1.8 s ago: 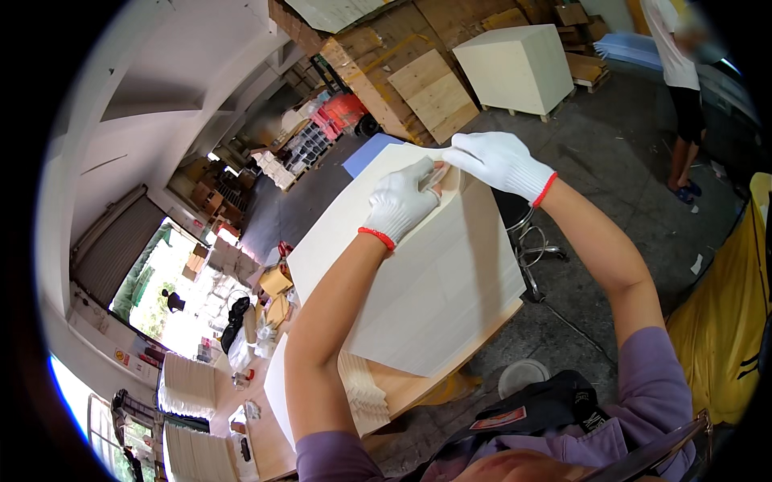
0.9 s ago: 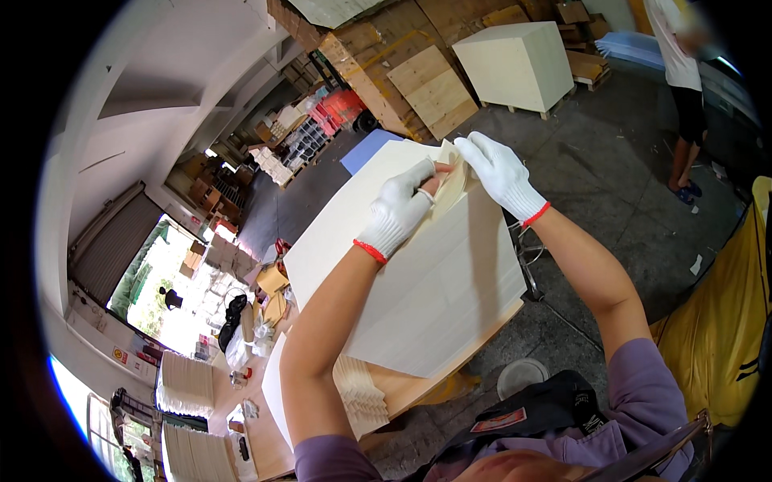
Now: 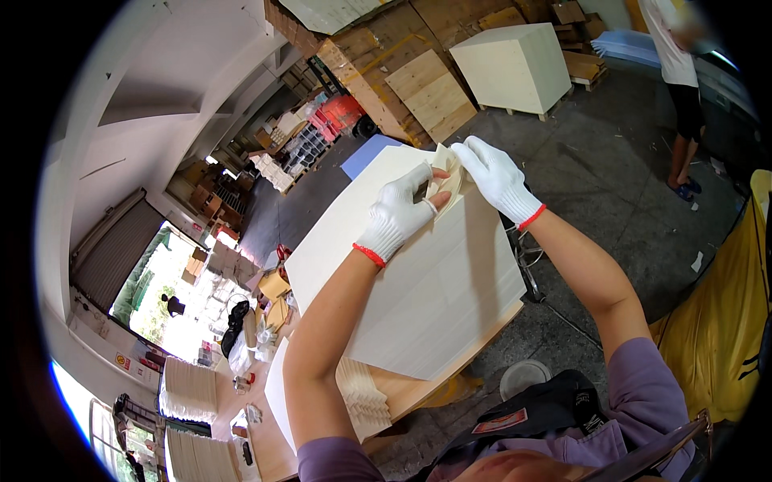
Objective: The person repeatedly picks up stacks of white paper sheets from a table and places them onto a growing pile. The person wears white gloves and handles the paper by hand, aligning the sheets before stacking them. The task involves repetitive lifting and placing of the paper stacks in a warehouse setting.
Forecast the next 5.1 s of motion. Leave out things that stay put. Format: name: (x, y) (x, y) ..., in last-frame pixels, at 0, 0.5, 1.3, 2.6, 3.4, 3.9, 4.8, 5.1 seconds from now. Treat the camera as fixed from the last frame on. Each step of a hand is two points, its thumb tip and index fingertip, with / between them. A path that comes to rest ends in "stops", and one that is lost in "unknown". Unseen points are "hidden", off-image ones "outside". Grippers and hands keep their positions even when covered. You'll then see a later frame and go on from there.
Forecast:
left hand: (448, 196)/(439, 179) (441, 194)/(442, 179) (435, 204)/(438, 178) (436, 187)/(435, 165) (441, 193)/(439, 177) (436, 187)/(443, 171) (430, 204)/(435, 174) (436, 198)/(436, 177)
right hand: (458, 144)/(469, 161) (457, 147)/(469, 162) (465, 171)/(489, 178) (454, 147)/(466, 165) (457, 148)/(470, 164) (455, 148)/(470, 165) (473, 158)/(489, 171) (463, 180)/(480, 177)

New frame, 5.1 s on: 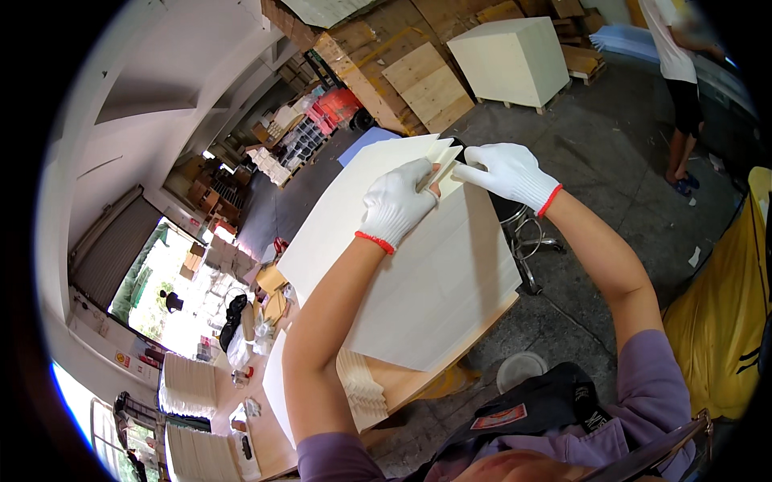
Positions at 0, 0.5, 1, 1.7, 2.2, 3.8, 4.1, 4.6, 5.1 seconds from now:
batch of white paper sheets: (351, 207) (351, 204) (350, 206) (350, 206) (350, 205) (346, 208) (354, 223) (426, 248) (269, 357)
left hand: (431, 189)/(431, 168) (434, 185)/(435, 166) (433, 180)/(434, 158) (440, 185)/(441, 170) (446, 191)/(441, 173) (429, 194)/(427, 147) (427, 324)/(446, 293) (331, 332)/(380, 310) (303, 420)/(296, 402)
right hand: (458, 171)/(475, 168) (452, 141)/(459, 155) (453, 142)/(464, 159) (453, 143)/(466, 158) (455, 143)/(468, 159) (444, 136)/(433, 141) (402, 184)/(396, 187) (515, 176)/(501, 176) (367, 291)/(350, 282)

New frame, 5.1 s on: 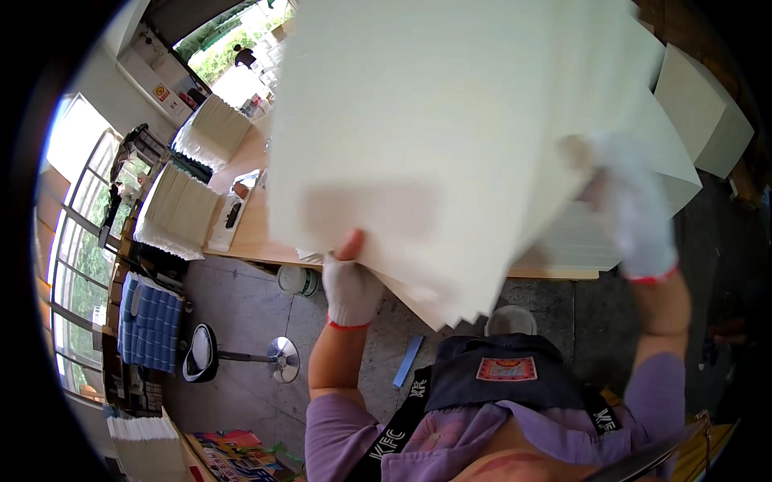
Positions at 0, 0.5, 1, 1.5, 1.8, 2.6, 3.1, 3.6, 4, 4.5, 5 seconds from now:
batch of white paper sheets: (440, 133) (341, 184) (342, 176) (368, 172) stops
batch of white paper sheets: hidden (581, 116) (581, 116) (581, 116) (581, 116) (561, 94) (565, 92) stops
left hand: (359, 229)/(360, 202) (332, 227)/(330, 225) (324, 240)/(328, 234) (460, 280)/(464, 261) (633, 143)/(651, 132) (646, 138)/(652, 130) (651, 150)/(655, 127) (652, 153)/(656, 133) (655, 139)/(660, 126) (655, 154)/(655, 135) (653, 148)/(655, 135)
right hand: (598, 168)/(573, 141) (382, 205)/(384, 211) (394, 215)/(390, 221) (575, 281)/(566, 289) (708, 186)/(697, 193) (683, 121)/(675, 143) (695, 133)/(677, 142) (691, 133)/(676, 146) (691, 133)/(678, 151) stops

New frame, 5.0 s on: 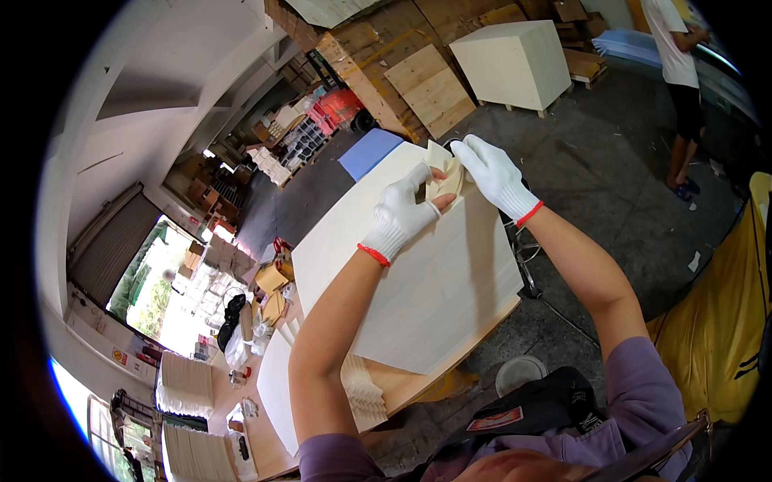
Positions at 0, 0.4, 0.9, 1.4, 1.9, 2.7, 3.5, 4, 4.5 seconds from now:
left hand: (441, 191)/(437, 177) (446, 195)/(439, 176) (435, 190)/(430, 150) (447, 190)/(438, 164) (449, 196)/(440, 168) (445, 190)/(439, 166) (440, 187)/(440, 164) (452, 197)/(444, 178) (431, 182)/(445, 170)
right hand: (457, 143)/(468, 162) (457, 142)/(468, 162) (457, 149)/(467, 160) (456, 145)/(468, 164) (458, 146)/(470, 164) (446, 159)/(466, 163) (456, 147)/(469, 166) (460, 148)/(469, 165) (467, 172)/(486, 170)

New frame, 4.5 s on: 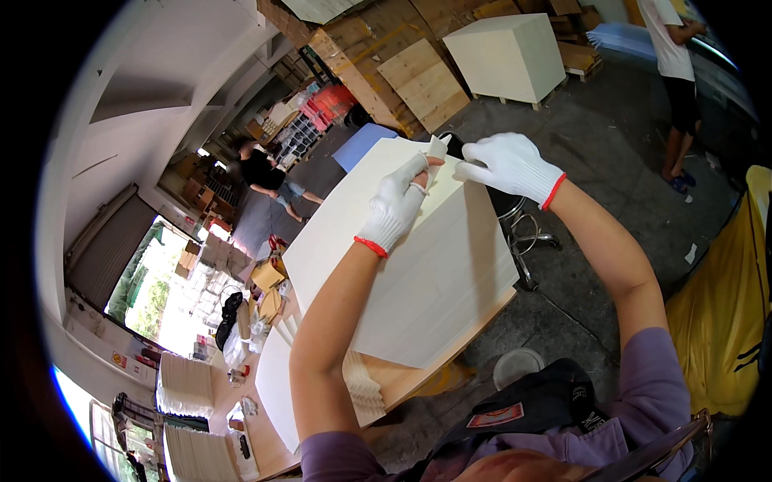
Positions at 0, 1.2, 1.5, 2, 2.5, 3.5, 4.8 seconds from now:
left hand: (424, 175)/(438, 163) (439, 183)/(438, 167) (441, 189)/(439, 168) (436, 197)/(435, 175) (433, 185)/(433, 164) (441, 192)/(437, 173) (436, 183)/(440, 172)
right hand: (460, 165)/(479, 163) (452, 142)/(464, 158) (454, 142)/(465, 158) (458, 172)/(482, 173) (445, 149)/(456, 155) (455, 142)/(464, 157) (453, 145)/(464, 159)

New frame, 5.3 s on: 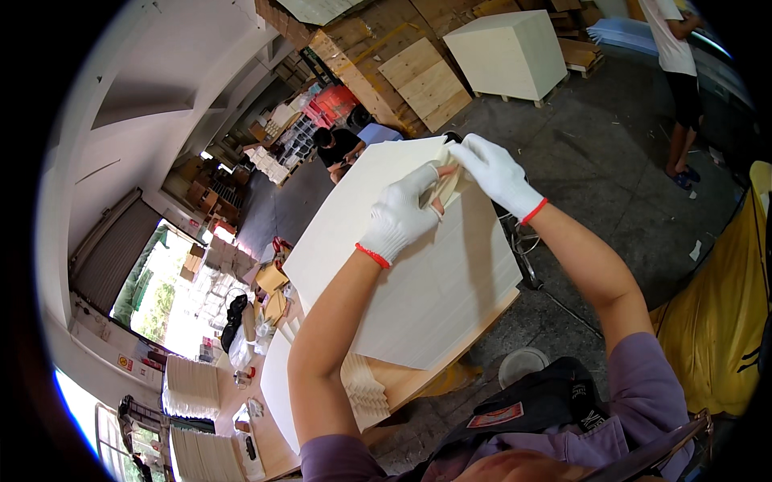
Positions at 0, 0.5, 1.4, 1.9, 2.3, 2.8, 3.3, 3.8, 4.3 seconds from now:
batch of white paper sheets: (353, 211) (352, 213) (351, 212) (352, 211) (351, 211) (352, 211) (353, 211) (353, 213) (353, 232)
left hand: (438, 198)/(443, 172) (435, 194)/(432, 175) (436, 186)/(437, 168) (446, 192)/(440, 175) (434, 186)/(440, 169) (444, 191)/(443, 172) (448, 196)/(443, 176) (440, 197)/(445, 163) (438, 307)/(444, 272)
right hand: (458, 144)/(466, 158) (461, 176)/(482, 174) (454, 145)/(462, 159) (453, 146)/(466, 160) (454, 146)/(466, 160) (454, 146)/(467, 162) (455, 147)/(468, 163) (466, 132)/(473, 141) (408, 191)/(400, 191)

